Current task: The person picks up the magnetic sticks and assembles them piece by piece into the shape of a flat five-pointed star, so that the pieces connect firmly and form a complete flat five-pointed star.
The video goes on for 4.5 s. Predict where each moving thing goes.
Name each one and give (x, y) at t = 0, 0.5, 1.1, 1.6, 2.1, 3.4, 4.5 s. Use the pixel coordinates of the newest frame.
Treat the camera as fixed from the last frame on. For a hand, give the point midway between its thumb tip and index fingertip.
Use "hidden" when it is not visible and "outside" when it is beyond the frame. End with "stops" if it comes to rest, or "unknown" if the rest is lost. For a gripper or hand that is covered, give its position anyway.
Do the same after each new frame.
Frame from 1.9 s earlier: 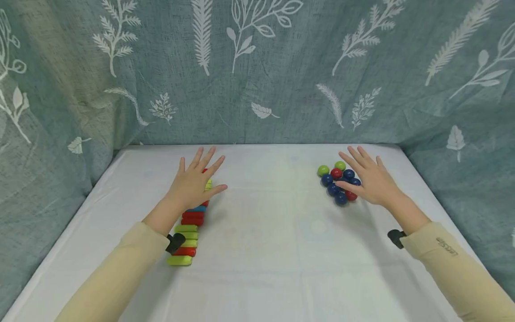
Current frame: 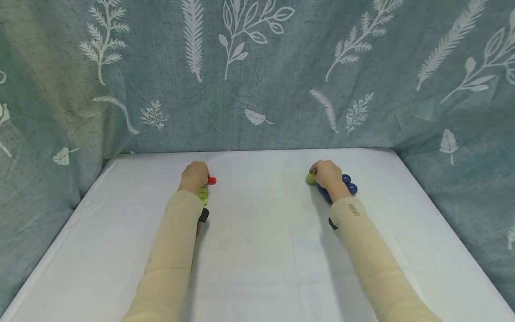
red magnetic stick: (209, 181) (220, 181) (236, 188) (243, 193) (254, 197) (256, 205) (258, 212)
lime green magnetic ball: (311, 179) (305, 181) (291, 187) (283, 191) (274, 196) (269, 200) (270, 202)
left hand: (198, 178) (208, 177) (223, 186) (233, 192) (243, 196) (244, 203) (180, 181)
right hand: (299, 175) (292, 177) (279, 183) (272, 188) (264, 192) (257, 195) (259, 198)

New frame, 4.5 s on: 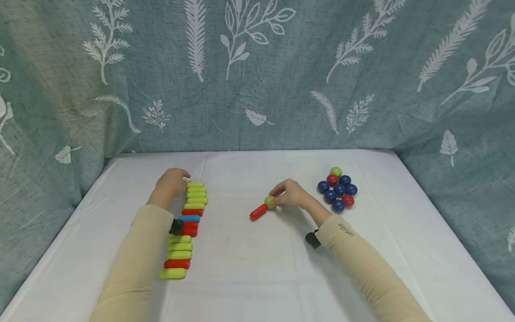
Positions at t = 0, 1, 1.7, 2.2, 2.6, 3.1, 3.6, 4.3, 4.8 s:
lime green magnetic stick: (195, 184) (194, 183) (211, 180) (243, 193) (254, 197) (257, 198) (258, 198) (260, 199) (261, 204)
left hand: (181, 180) (180, 181) (200, 179) (229, 192) (241, 195) (243, 195) (245, 194) (249, 196) (252, 198)

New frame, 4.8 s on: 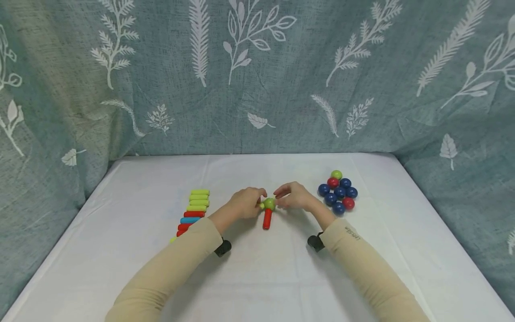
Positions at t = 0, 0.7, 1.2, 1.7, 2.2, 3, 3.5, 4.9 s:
red magnetic stick: (267, 219) (271, 211) (270, 205) (268, 203) (264, 200) (264, 201) (263, 198) (256, 204)
lime green magnetic ball: (270, 205) (258, 203) (256, 204) (254, 202) (249, 199) (250, 200) (248, 201) (257, 219)
lime green magnetic stick: (262, 206) (256, 219) (260, 219) (258, 217) (254, 214) (254, 215) (252, 216) (273, 220)
dark blue magnetic ball: (323, 190) (323, 190) (323, 190) (322, 189) (301, 193) (278, 200) (276, 194) (254, 192)
left hand: (253, 201) (250, 202) (249, 200) (247, 200) (242, 197) (242, 197) (241, 199) (250, 218)
right hand: (265, 197) (297, 182) (310, 183) (310, 187) (290, 190) (269, 197) (266, 191) (265, 218)

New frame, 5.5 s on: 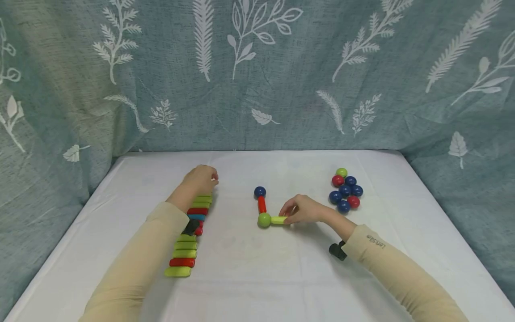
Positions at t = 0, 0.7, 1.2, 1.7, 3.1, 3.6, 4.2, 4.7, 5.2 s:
red magnetic stick: (262, 205) (262, 205) (262, 205) (262, 205) (262, 211) (269, 216) stops
lime green magnetic ball: (264, 220) (264, 220) (264, 220) (264, 220) (273, 224) (283, 223) stops
lime green magnetic stick: (280, 220) (280, 221) (280, 222) (279, 222) (287, 217) (292, 212) stops
dark blue magnetic ball: (260, 192) (260, 192) (260, 192) (260, 192) (253, 200) (254, 208) stops
lime green magnetic stick: (204, 189) (205, 189) (226, 177) (265, 179) (260, 188) (256, 195) stops
left hand: (211, 183) (196, 187) (216, 175) (255, 178) (251, 191) (247, 197) stops
right hand: (272, 218) (272, 220) (272, 220) (272, 220) (279, 215) (283, 207) (313, 169) (326, 167) (322, 171)

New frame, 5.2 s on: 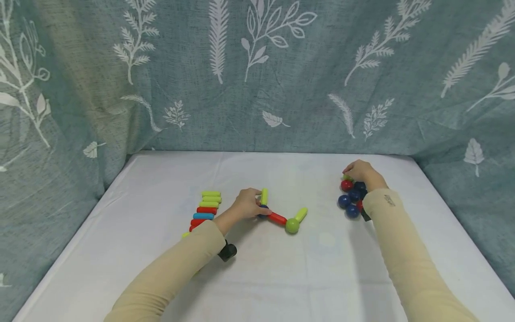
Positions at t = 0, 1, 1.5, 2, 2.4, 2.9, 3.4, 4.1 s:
dark blue magnetic ball: (263, 211) (263, 210) (263, 211) (263, 210) (264, 210) (264, 214) (265, 222) (265, 223)
lime green magnetic stick: (264, 197) (267, 197) (267, 197) (269, 198) (269, 199) (267, 201) (264, 207) (264, 209)
lime green magnetic ball: (348, 177) (305, 183) (281, 186) (273, 187) (274, 188) (270, 190) (263, 195) (260, 196)
red magnetic ball: (346, 185) (332, 186) (325, 186) (319, 191) (319, 195) (320, 201) stops
left hand: (256, 200) (257, 201) (258, 202) (258, 202) (258, 204) (258, 211) (258, 218) (259, 220)
right hand: (332, 174) (292, 181) (271, 183) (263, 185) (264, 185) (278, 189) (284, 220) (284, 223)

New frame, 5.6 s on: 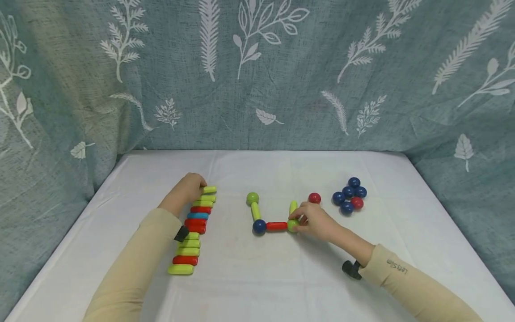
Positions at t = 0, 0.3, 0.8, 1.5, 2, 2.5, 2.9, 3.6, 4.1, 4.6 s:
red magnetic stick: (276, 226) (276, 226) (276, 226) (276, 226) (276, 226) (276, 226) (276, 226) (275, 231) (279, 239) (279, 239)
lime green magnetic ball: (293, 225) (293, 226) (293, 226) (293, 225) (293, 225) (292, 226) (292, 226) (293, 230) (297, 240) (297, 240)
lime green magnetic stick: (293, 209) (293, 209) (293, 209) (293, 209) (293, 209) (293, 209) (293, 209) (293, 215) (297, 223) (298, 223)
dark blue magnetic ball: (259, 227) (259, 227) (259, 227) (259, 227) (259, 227) (259, 227) (259, 227) (258, 232) (261, 238) (261, 238)
lime green magnetic stick: (256, 212) (256, 212) (256, 212) (256, 212) (256, 212) (256, 212) (256, 212) (255, 215) (259, 222) (259, 222)
lime green magnetic stick: (208, 190) (225, 181) (262, 186) (264, 189) (264, 190) (263, 190) (264, 190) (265, 192) (271, 199) (271, 199)
red magnetic ball: (315, 199) (315, 199) (315, 199) (315, 199) (315, 199) (315, 199) (315, 199) (308, 199) (288, 192) (282, 190)
left hand: (198, 187) (214, 182) (249, 185) (253, 188) (249, 194) (248, 195) (248, 195) (248, 197) (253, 204) (253, 204)
right hand: (279, 223) (279, 223) (279, 223) (279, 223) (280, 223) (281, 218) (295, 195) (294, 198) (276, 190) (272, 188)

